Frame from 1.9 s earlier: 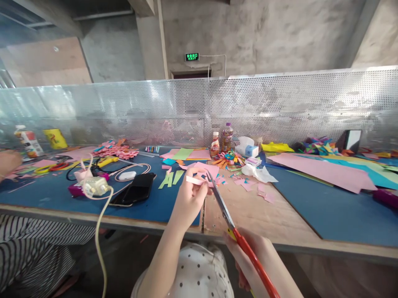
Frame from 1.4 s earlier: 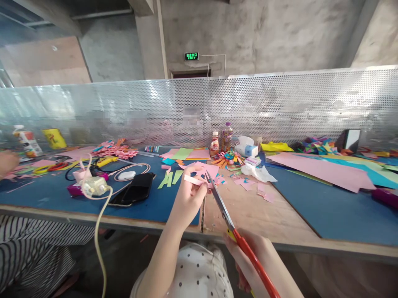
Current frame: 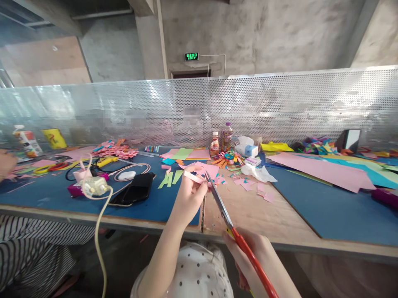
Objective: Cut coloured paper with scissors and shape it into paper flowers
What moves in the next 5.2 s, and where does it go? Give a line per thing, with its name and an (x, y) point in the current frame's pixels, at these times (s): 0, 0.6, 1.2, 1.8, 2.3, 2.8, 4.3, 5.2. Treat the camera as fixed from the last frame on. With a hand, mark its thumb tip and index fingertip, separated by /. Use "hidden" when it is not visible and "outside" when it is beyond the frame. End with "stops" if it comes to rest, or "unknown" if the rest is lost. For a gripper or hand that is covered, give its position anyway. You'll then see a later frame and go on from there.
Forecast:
red-handled scissors: (231, 228) (231, 227) (250, 175) (236, 169) (236, 168) (238, 169) (227, 178) (223, 183)
small pink paper strip: (193, 177) (192, 173) (192, 174) (179, 197) (176, 189) (183, 190) (180, 167) (177, 171)
left hand: (209, 182)/(203, 170) (205, 177)/(199, 167) (199, 180)/(198, 179) (182, 197)/(181, 201) (181, 197)/(180, 196) (188, 190)/(190, 178) (185, 167)/(181, 162) (184, 170)/(180, 172)
right hand: (224, 233)/(235, 258) (223, 231)/(234, 257) (240, 177)/(245, 189) (239, 171)/(244, 165) (238, 171)/(244, 167) (238, 171)/(245, 169) (221, 185)/(234, 190) (220, 191)/(231, 194)

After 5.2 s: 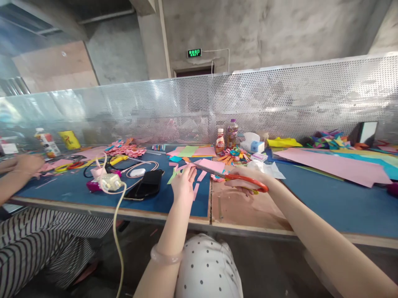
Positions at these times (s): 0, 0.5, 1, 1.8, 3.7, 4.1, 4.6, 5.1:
right hand: (227, 185)/(238, 188) (222, 187)/(234, 191) (221, 188)/(230, 191) (222, 185)/(230, 190) (226, 181)/(230, 182) (233, 185)/(236, 187) (235, 185)/(237, 187) (236, 183)/(237, 187)

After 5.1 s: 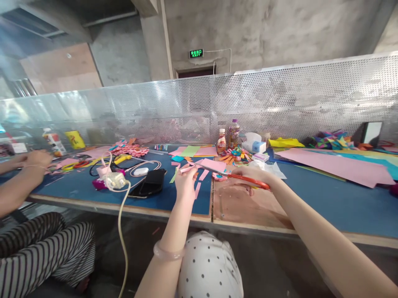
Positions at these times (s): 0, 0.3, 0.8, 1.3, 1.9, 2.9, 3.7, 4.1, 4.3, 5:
right hand: (237, 182)/(238, 186) (236, 183)/(238, 187) (236, 183)/(235, 187) (236, 182)/(236, 187) (237, 182)/(236, 187) (235, 181)/(231, 186) (236, 182)/(230, 186) (237, 183)/(229, 186) (236, 183)/(230, 187) (237, 181)/(233, 186)

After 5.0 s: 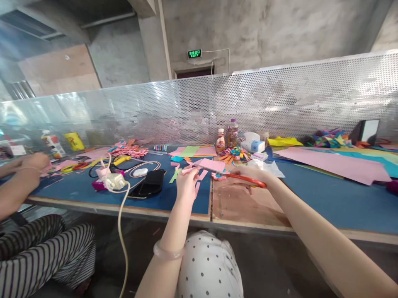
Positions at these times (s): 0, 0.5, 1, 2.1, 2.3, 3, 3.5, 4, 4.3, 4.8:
red-handled scissors: (229, 175) (230, 175) (234, 172) (243, 174) (243, 174) (246, 157) (241, 162) (230, 169) (228, 172) (227, 174)
small pink paper strip: (188, 169) (188, 170) (188, 169) (192, 182) (190, 187) stops
small pink paper strip: (197, 190) (197, 190) (197, 190) (197, 190) (197, 190) (192, 168) (188, 161) stops
left hand: (199, 167)/(192, 165) (198, 167)/(192, 165) (198, 166)/(192, 166) (199, 187)/(200, 175) (200, 193)/(201, 183) (198, 169)/(199, 167) (195, 159)/(191, 157) (192, 160)/(186, 158) stops
right hand: (235, 181)/(232, 185) (235, 181)/(230, 185) (238, 173)/(236, 177) (238, 170)/(244, 171) (238, 171)/(244, 172) (242, 157)/(248, 159) (235, 163)/(240, 165) (225, 176)/(230, 178) stops

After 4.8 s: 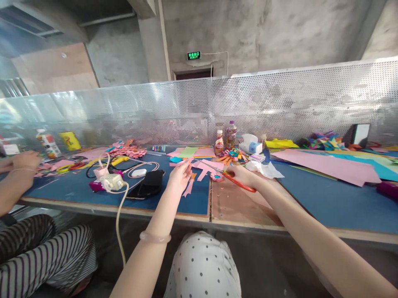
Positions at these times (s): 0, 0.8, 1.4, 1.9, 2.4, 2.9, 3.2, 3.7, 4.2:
small pink paper strip: (185, 163) (184, 161) (191, 159) stops
left hand: (189, 162)/(188, 160) (188, 162)/(186, 160) (193, 159)/(191, 159) (196, 160)/(195, 160) stops

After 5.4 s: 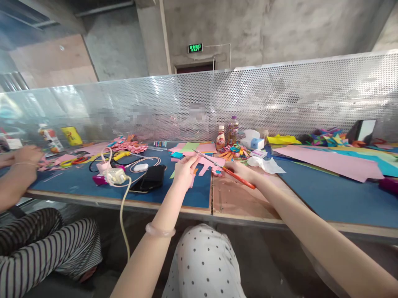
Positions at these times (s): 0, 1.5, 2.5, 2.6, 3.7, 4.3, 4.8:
small pink paper strip: (195, 156) (191, 157) stops
right hand: (222, 178)/(227, 177) (223, 167)/(232, 170) (226, 172)/(233, 175) (229, 173)/(233, 176) stops

